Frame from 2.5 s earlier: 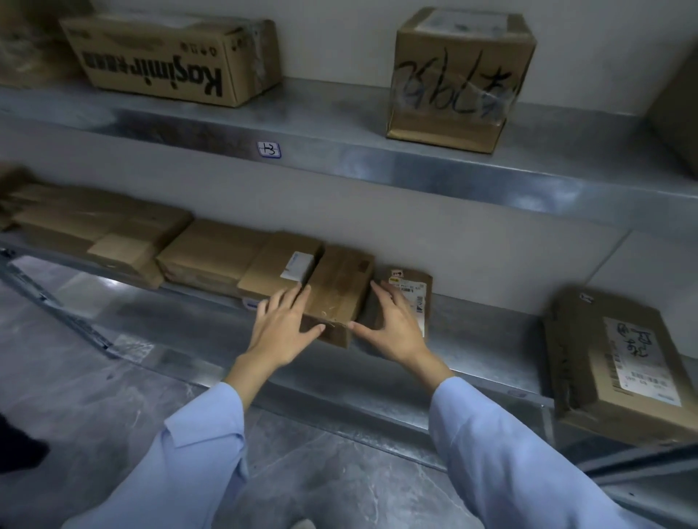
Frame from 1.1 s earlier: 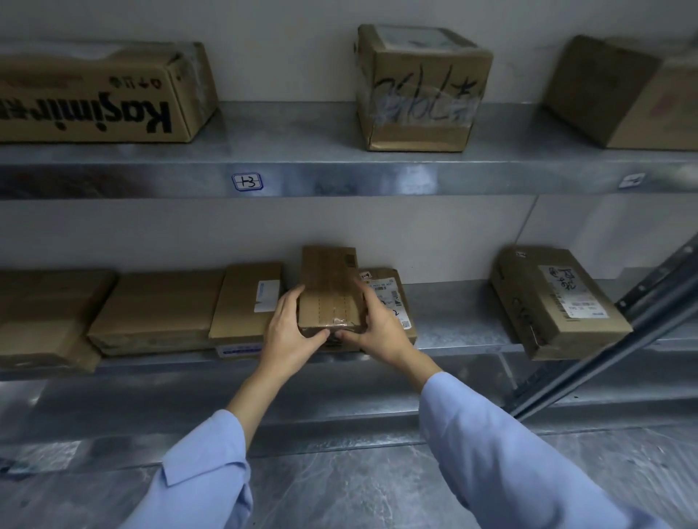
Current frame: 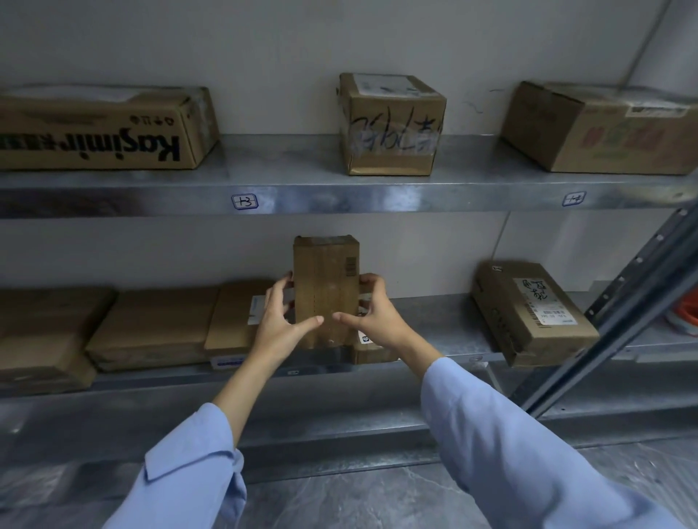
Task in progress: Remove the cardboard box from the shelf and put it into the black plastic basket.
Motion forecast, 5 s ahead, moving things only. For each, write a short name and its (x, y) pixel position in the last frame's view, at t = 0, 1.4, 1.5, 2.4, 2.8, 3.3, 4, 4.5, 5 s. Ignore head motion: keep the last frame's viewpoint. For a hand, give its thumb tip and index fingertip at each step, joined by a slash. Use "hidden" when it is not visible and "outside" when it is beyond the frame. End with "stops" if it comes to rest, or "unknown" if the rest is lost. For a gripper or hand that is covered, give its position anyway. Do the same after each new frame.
small narrow cardboard box with blue note: (326, 290) (314, 292) (316, 292) (352, 329) (445, 430) outside hidden hidden hidden
left hand: (323, 316)/(294, 275) (310, 334)/(282, 292) (310, 336)/(283, 293) (345, 382)/(320, 321) (414, 473)/(416, 387) outside unknown
right hand: (333, 315)/(359, 277) (315, 340)/(334, 285) (313, 338)/(334, 287) (348, 384)/(377, 322) (404, 473)/(481, 418) outside unknown

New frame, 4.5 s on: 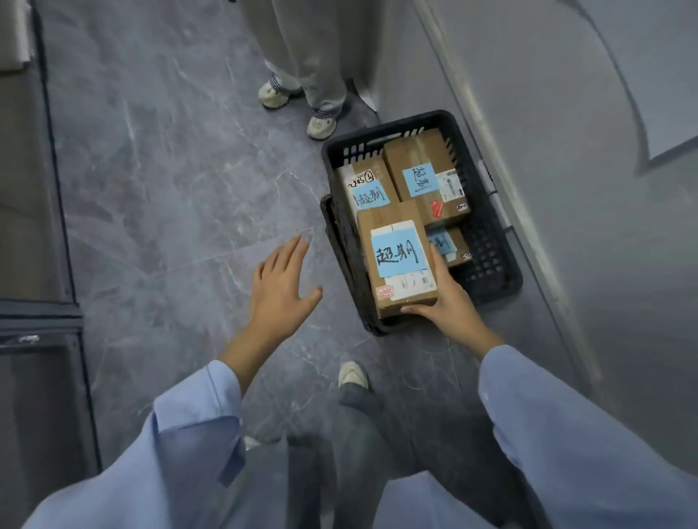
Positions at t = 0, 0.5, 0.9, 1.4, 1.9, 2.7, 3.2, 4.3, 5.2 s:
small narrow cardboard box with blue note: (398, 257) (392, 264) (384, 263) (383, 265) (354, 252) hidden hidden hidden hidden
left hand: (319, 283)/(304, 237) (328, 272)/(313, 233) (321, 274)/(308, 237) (322, 278)/(306, 243) (180, 284)/(140, 251) unknown
right hand: (403, 313)/(427, 242) (403, 308)/(415, 251) (397, 304)/(405, 254) (391, 295)/(399, 253) (245, 260)/(244, 204) unknown

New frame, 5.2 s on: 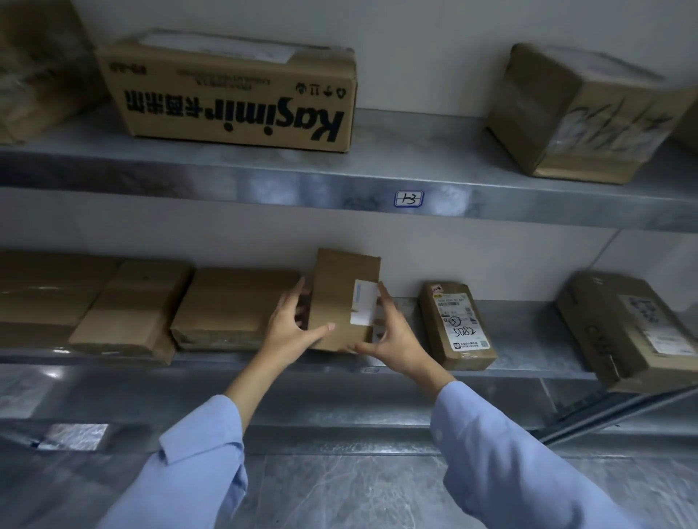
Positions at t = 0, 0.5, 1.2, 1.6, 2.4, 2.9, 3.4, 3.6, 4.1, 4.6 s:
small cardboard box with white and purple label: (344, 300) (348, 298) (350, 314) stops
wide cardboard box with red print and blue note: (234, 310) (234, 310) (234, 310) (234, 310) (234, 310) (234, 310) (243, 306) (242, 301) (239, 287) (237, 280)
left hand: (334, 328)/(303, 278) (336, 331)/(313, 284) (338, 345)/(318, 297) (337, 353)/(322, 313) (288, 333)/(268, 300) (211, 329)/(185, 293) (209, 338)/(186, 302) (208, 337)/(182, 301) (205, 319)/(167, 272) (198, 320)/(161, 279)
right hand: (346, 347)/(380, 282) (350, 338)/(379, 295) (361, 354)/(386, 299) (364, 357)/(376, 310) (326, 312)/(337, 275) (270, 329)/(294, 276) (262, 338)/(295, 289) (265, 333)/(292, 279) (269, 329)/(300, 260) (263, 318)/(307, 272)

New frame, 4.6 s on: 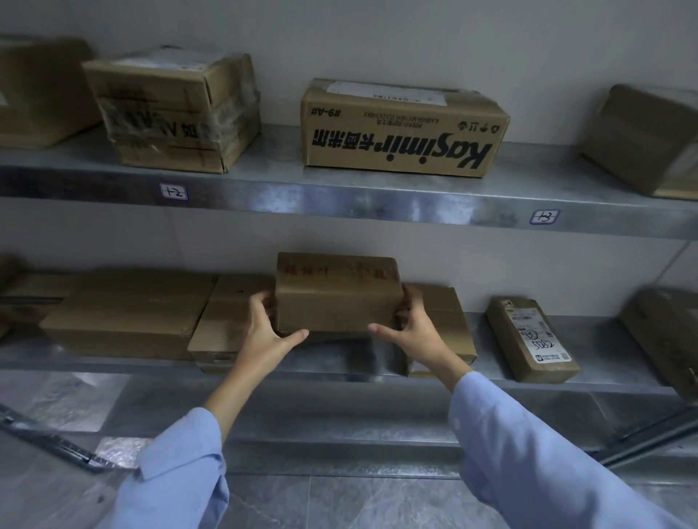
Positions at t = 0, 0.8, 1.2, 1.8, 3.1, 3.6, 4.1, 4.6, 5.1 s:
wide cardboard box with red print and blue note: (337, 293) (339, 300) (346, 302) (340, 315) (332, 310) (332, 302) (345, 301) (347, 317) (336, 309)
left hand: (307, 330)/(273, 292) (311, 329)/(268, 283) (301, 332)/(285, 291) (270, 341)/(270, 279) (306, 364)/(294, 304) (312, 358)/(290, 307) (311, 355)/(303, 309) (294, 327)/(277, 261) (287, 328)/(270, 283)
right hand: (368, 328)/(399, 286) (368, 330)/(404, 286) (370, 329)/(399, 285) (378, 339)/(396, 285) (379, 313)/(381, 290) (347, 355)/(366, 295) (364, 358)/(381, 295) (379, 374)/(386, 301) (398, 343)/(410, 305)

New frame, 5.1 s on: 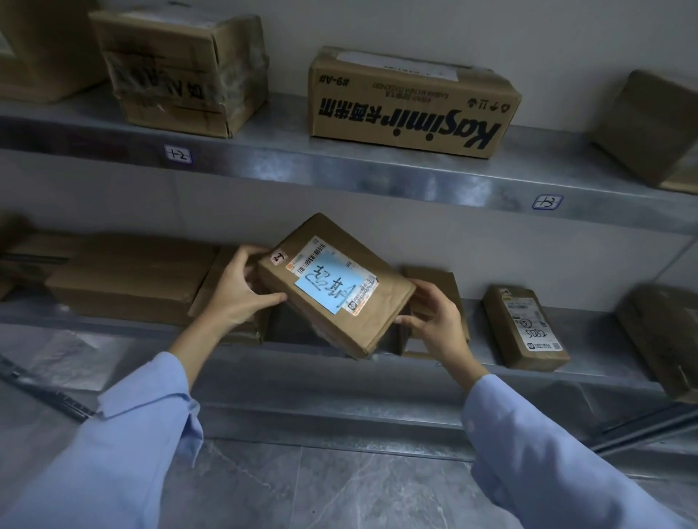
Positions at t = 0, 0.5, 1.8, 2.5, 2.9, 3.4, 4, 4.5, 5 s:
wide cardboard box with red print and blue note: (335, 285) (322, 290) outside hidden hidden hidden hidden hidden hidden
left hand: (285, 300)/(271, 255) (272, 328)/(256, 273) outside unknown
right hand: (393, 321)/(408, 285) (393, 308)/(395, 290) outside unknown

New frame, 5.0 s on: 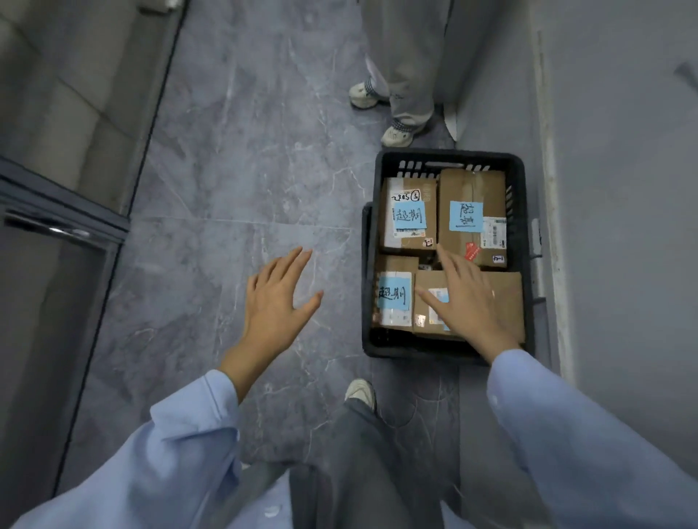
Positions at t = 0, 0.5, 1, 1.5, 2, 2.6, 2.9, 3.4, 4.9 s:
left hand: (320, 288)/(306, 249) outside unknown
right hand: (417, 285)/(442, 243) outside unknown

